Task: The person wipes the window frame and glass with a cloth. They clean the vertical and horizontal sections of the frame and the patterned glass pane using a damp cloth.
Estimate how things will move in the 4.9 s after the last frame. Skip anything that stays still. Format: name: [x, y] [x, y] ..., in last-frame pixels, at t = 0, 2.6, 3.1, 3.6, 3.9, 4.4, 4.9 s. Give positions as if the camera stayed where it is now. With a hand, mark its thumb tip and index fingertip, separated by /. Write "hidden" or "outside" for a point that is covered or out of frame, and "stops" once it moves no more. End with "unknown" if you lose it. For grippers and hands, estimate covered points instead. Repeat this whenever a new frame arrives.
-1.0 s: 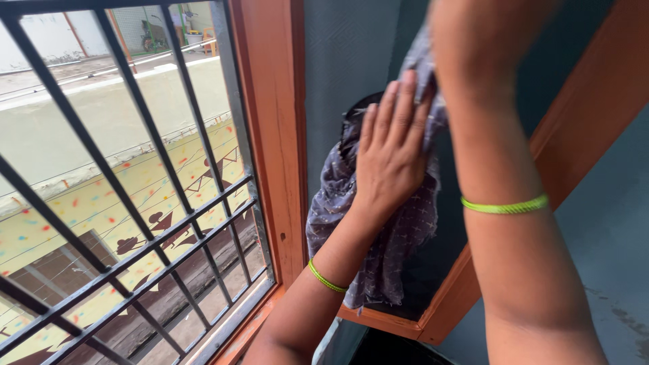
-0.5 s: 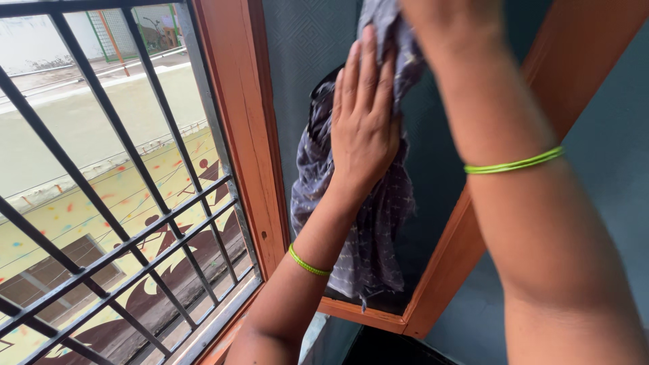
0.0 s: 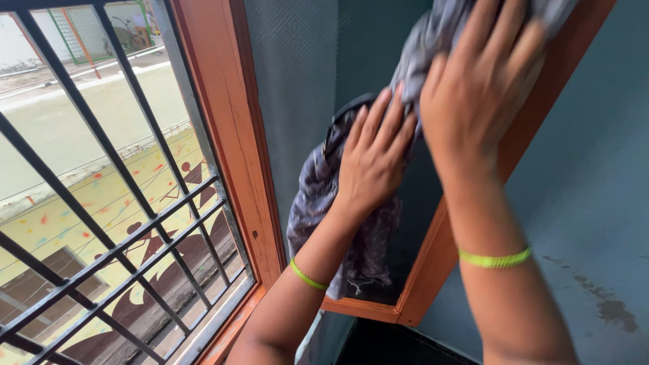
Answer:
purple patterned cloth: [380, 142] hidden [335, 104] [365, 93] [411, 115] [351, 120] [317, 126]

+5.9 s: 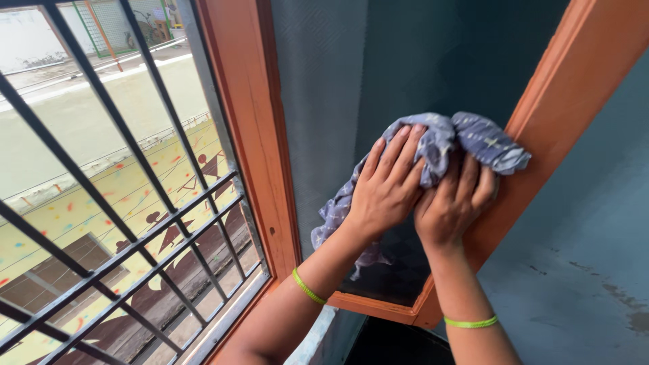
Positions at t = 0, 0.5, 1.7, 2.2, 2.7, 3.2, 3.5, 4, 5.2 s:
purple patterned cloth: [421, 167] [342, 110] [415, 172] [375, 177] [318, 220] [391, 181] [402, 199] [392, 253] [441, 273]
left hand: [425, 174]/[427, 145] [329, 104]/[311, 68] [420, 186]/[419, 163] [369, 182]/[366, 159] [311, 221]/[295, 202] [394, 191]/[389, 167] [418, 216]/[415, 198] [380, 254]/[385, 240] [424, 253]/[409, 228]
right hand: [431, 171]/[455, 143] [341, 94]/[346, 52] [424, 187]/[443, 163] [383, 177]/[395, 153] [316, 225]/[315, 205] [403, 190]/[411, 170] [418, 214]/[433, 194] [411, 257]/[413, 252] [485, 180]/[471, 190]

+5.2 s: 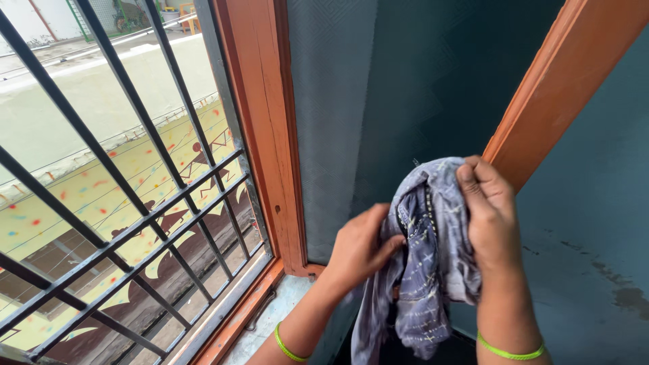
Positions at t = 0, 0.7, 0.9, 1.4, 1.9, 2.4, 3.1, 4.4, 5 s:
purple patterned cloth: [421, 253] [400, 183] [392, 182] [398, 182] [404, 138] [344, 143] [408, 133] [383, 135] [393, 208]
left hand: [405, 237]/[391, 213] [407, 166]/[403, 127] [403, 163]/[400, 129] [402, 161]/[410, 131] [406, 64]/[420, 12] [329, 165]/[315, 129] [421, 210]/[405, 148] [351, 175]/[347, 137] [370, 230]/[370, 206]
right hand: [461, 165]/[448, 176] [429, 133]/[457, 97] [428, 139]/[446, 118] [417, 143]/[447, 113] [450, 28]/outside [313, 96]/[326, 47] [442, 75]/[482, 33] [404, 118]/[407, 87] [424, 209]/[451, 187]

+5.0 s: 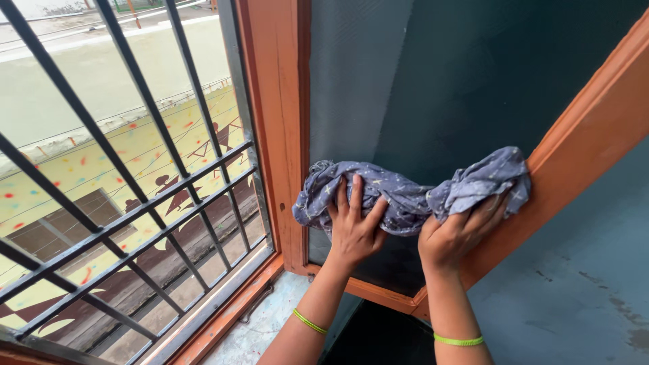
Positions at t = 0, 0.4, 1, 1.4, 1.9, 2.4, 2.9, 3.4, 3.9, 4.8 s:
purple patterned cloth: [411, 198] [380, 140] [327, 179] [405, 145] [393, 216] [353, 191] [313, 217] [343, 211] [415, 202] [370, 254]
left hand: [383, 219]/[386, 193] [346, 162]/[348, 140] [327, 212]/[310, 185] [399, 173]/[403, 132] [395, 241]/[395, 218] [347, 208]/[335, 192] [319, 236]/[298, 225] [361, 220]/[346, 199] [408, 220]/[410, 199] [367, 270]/[368, 251]
right hand: [444, 202]/[478, 181] [395, 131]/[448, 93] [323, 175]/[316, 160] [439, 145]/[439, 122] [414, 231]/[437, 211] [365, 193]/[384, 169] [310, 218]/[308, 200] [367, 212]/[363, 198] [437, 212]/[444, 193] [382, 263]/[392, 251]

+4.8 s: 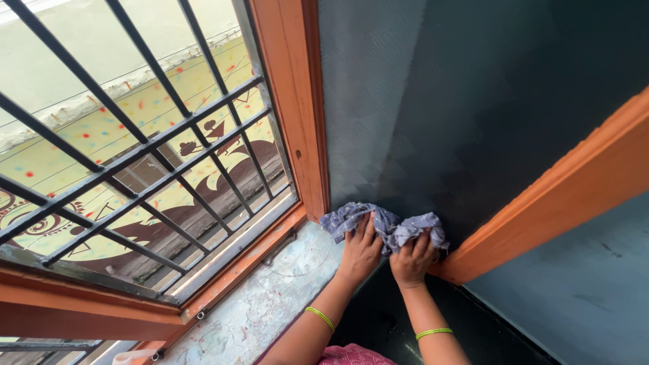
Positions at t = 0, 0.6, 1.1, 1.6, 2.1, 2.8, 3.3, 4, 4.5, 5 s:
purple patterned cloth: [385, 228] [338, 211] [359, 239] [409, 261] [365, 249] [362, 244] [400, 268] [488, 245] [452, 264] [464, 278]
left hand: [381, 245]/[383, 225] [351, 235]/[333, 213] [366, 269]/[360, 249] [416, 294]/[414, 260] [368, 262]/[352, 235] [361, 263]/[343, 237] [395, 285]/[389, 256] [484, 260]/[497, 219] [456, 271]/[463, 238] [463, 269]/[464, 249]
right hand: [398, 239]/[411, 226] [336, 220]/[330, 200] [362, 246]/[356, 232] [434, 275]/[425, 258] [372, 257]/[363, 241] [356, 251]/[346, 236] [404, 270]/[399, 253] [526, 224]/[578, 216] [485, 248]/[509, 236] [487, 264]/[503, 241]

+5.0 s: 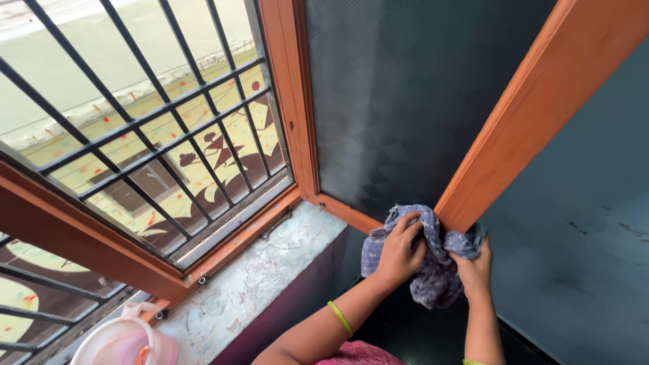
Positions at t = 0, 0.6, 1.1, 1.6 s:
purple patterned cloth: [424, 253] [379, 285] [222, 361] [126, 284]
orange-framed window shutter with patterned glass: [416, 61] [362, 84] [225, 108] [135, 49]
left hand: [421, 242]/[423, 223] [347, 276]/[343, 244] [197, 326]/[172, 283] [62, 313]/[39, 285]
right hand: [447, 243]/[461, 223] [396, 279]/[428, 256] [221, 346]/[236, 317] [116, 226]/[153, 175]

